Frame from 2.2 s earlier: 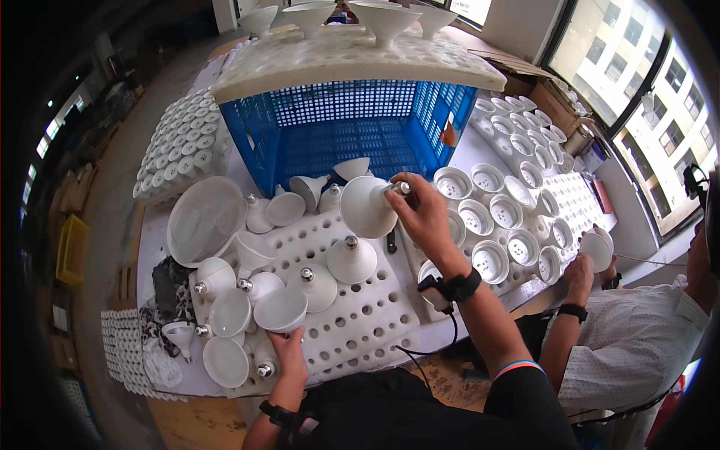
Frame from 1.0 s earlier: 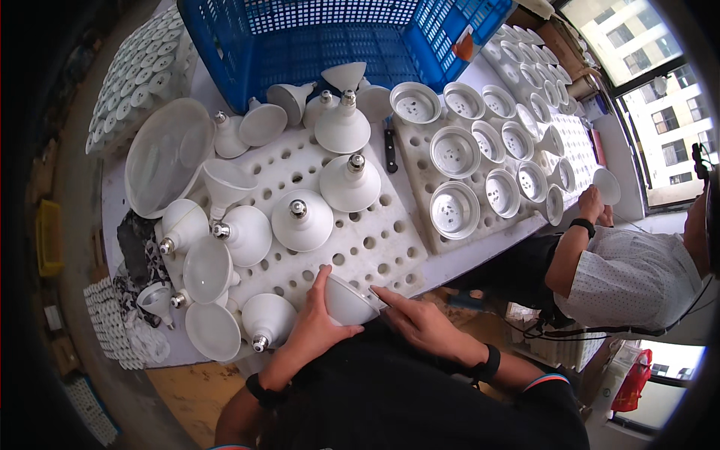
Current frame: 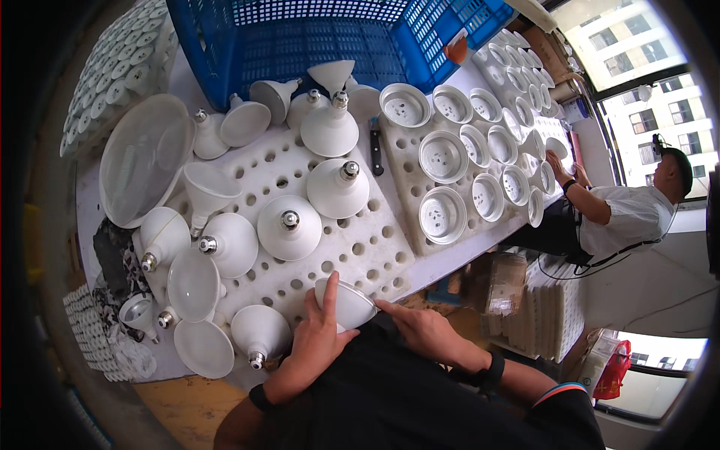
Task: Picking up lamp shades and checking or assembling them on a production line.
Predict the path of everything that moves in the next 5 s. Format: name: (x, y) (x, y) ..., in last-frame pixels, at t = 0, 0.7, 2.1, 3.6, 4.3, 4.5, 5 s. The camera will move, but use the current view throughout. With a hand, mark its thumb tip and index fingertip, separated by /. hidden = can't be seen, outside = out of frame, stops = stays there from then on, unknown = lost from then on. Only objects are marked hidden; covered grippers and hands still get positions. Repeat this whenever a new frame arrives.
white reflector bulb housing: (344, 306) (345, 300) (328, 349) (205, 316) (225, 311) (461, 256) outside
round frosted lens cover: (349, 289) (351, 283) (374, 257) (114, 178) hidden hidden hidden
thin metal pry tool: (375, 303) (384, 295) (395, 211) (119, 183) hidden hidden hidden
left hand: (355, 335)/(330, 274) (359, 326)/(343, 271) (341, 372)/(305, 298) (294, 352)/(276, 291) (240, 331)/(227, 312) (266, 330)/(269, 332) (284, 314)/(273, 295)
right hand: (396, 322)/(380, 300) (398, 310)/(387, 294) (387, 225)/(386, 234) (134, 202)/(137, 200) (286, 300)/(258, 283) (469, 210)/(426, 170) outside

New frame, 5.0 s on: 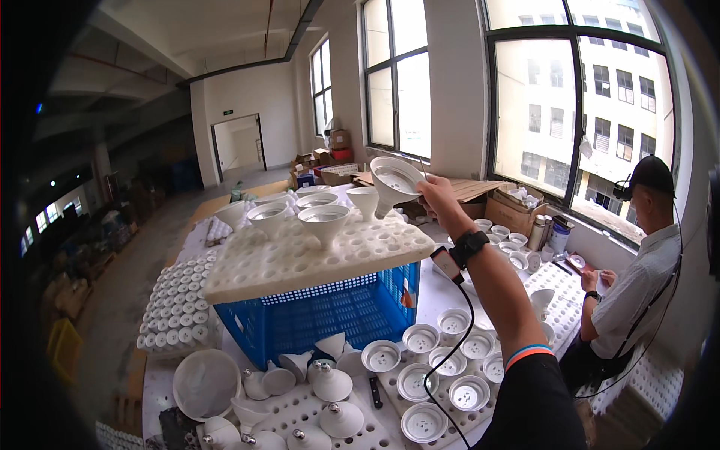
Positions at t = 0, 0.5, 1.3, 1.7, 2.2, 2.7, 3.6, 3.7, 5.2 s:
white reflector bulb housing: (394, 183) (376, 207) stops
small white reflector bulb: outside outside outside outside outside outside outside outside (556, 376)
left hand: outside outside outside outside outside outside outside outside outside/(388, 448)
right hand: (415, 189)/(411, 193) (395, 207)/(395, 211) (377, 372)/(367, 372) outside outside outside outside outside (543, 380)/(536, 377)

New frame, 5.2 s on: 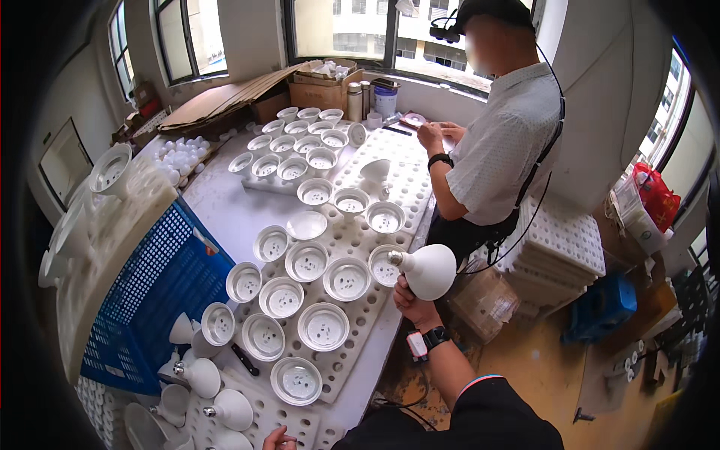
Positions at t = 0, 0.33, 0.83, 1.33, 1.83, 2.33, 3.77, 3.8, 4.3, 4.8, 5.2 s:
small white reflector bulb: (426, 270) (430, 262) (409, 260) (419, 204) (427, 199) (417, 199) (422, 194) (420, 193) (418, 187) (421, 191) (419, 193)
thin metal pry tool: hidden hidden (296, 420) (294, 427) (293, 433) (292, 440) (297, 441) (297, 444) hidden hidden hidden
left hand: (290, 441)/(282, 427) (291, 432)/(284, 419) (301, 420)/(294, 405) (294, 439)/(286, 426) (299, 434)/(300, 430) (299, 438)/(293, 429) (302, 441)/(299, 437) (302, 442)/(299, 438) outside (234, 417)/(222, 401) (237, 424)/(230, 416)
right hand: (413, 275)/(403, 275) (413, 266)/(404, 272) (399, 266)/(381, 271) (406, 212)/(403, 214) (411, 209)/(409, 211) (403, 208)/(401, 211) (402, 202)/(403, 204) (401, 202)/(403, 204) (403, 197)/(407, 199) (405, 198)/(408, 202) (408, 203)/(410, 207)

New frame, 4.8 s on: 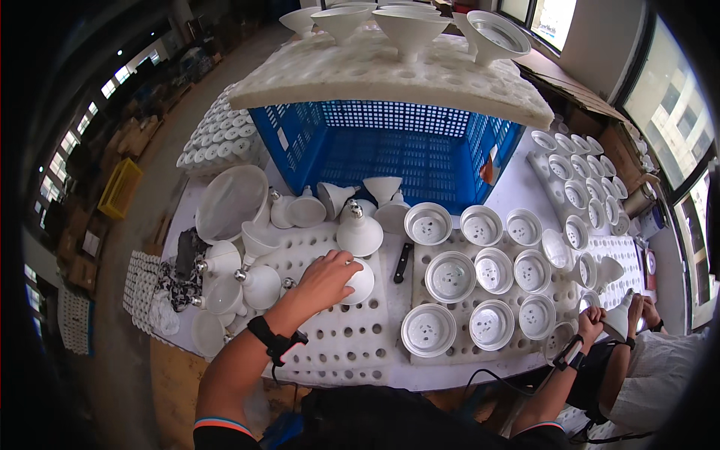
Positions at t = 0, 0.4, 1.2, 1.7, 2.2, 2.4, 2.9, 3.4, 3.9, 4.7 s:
small white reflector bulb: (616, 319) (615, 320) (613, 330) (634, 289) stops
white reflector bulb housing: (353, 280) (365, 285) (336, 339) (338, 353) (339, 354) (321, 348) (324, 343) (326, 362) (336, 361) (329, 367)
round frosted lens cover: hidden hidden (340, 334) (344, 349) (344, 347) (332, 342) (332, 336) (329, 356) (343, 355) (328, 353)
thin metal pry tool: hidden hidden hidden (430, 338) (354, 350) (418, 323) (405, 332) (391, 340) (376, 349) (347, 369)
left hand: (347, 286)/(357, 267) (342, 293)/(343, 281) (345, 362)/(316, 312) (342, 375)/(324, 318) (337, 371)/(326, 325) (325, 361)/(312, 318) (334, 364)/(313, 312) (340, 381)/(315, 328) (344, 379)/(319, 327) (333, 388)/(317, 332)
right hand: (605, 309)/(603, 314) (603, 315)/(600, 319) (600, 333)/(600, 336) (437, 349)/(424, 348) (359, 368)/(356, 349) (423, 336)/(426, 317) (617, 314)/(620, 307) (610, 291)/(607, 289) (394, 368)/(385, 350) (361, 388)/(352, 368)

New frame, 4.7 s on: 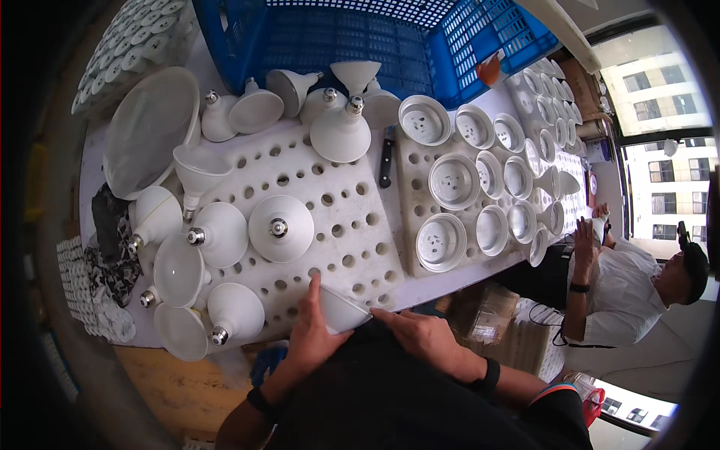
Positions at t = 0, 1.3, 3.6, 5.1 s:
round frosted lens cover: (347, 300) (354, 274) (161, 125) (161, 125)
thin metal pry tool: (371, 312) (361, 253) hidden (322, 294)
right hand: (395, 328)/(379, 308) (370, 264)/(367, 253) unknown

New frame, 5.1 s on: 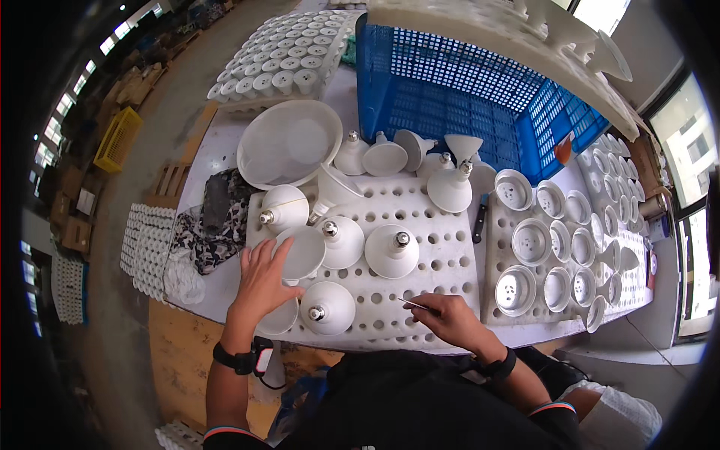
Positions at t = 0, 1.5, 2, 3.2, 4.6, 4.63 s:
white reflector bulb with frosted lens: (298, 254) (433, 331) (422, 337) (427, 322) (393, 339) (394, 337)
thin metal pry tool: (414, 304) (447, 322) (445, 340) (455, 321) hidden hidden
left hand: (298, 289)/(288, 237) (450, 358)/(424, 295) (422, 356)/(411, 302) (430, 345)/(404, 294) (390, 360)/(384, 313) (391, 358)/(385, 311)
right hand: (418, 311)/(411, 304) (452, 322)/(435, 335) (462, 363)/(455, 339) (465, 336)/(460, 323) (474, 255)/(479, 247) (474, 256)/(479, 249)

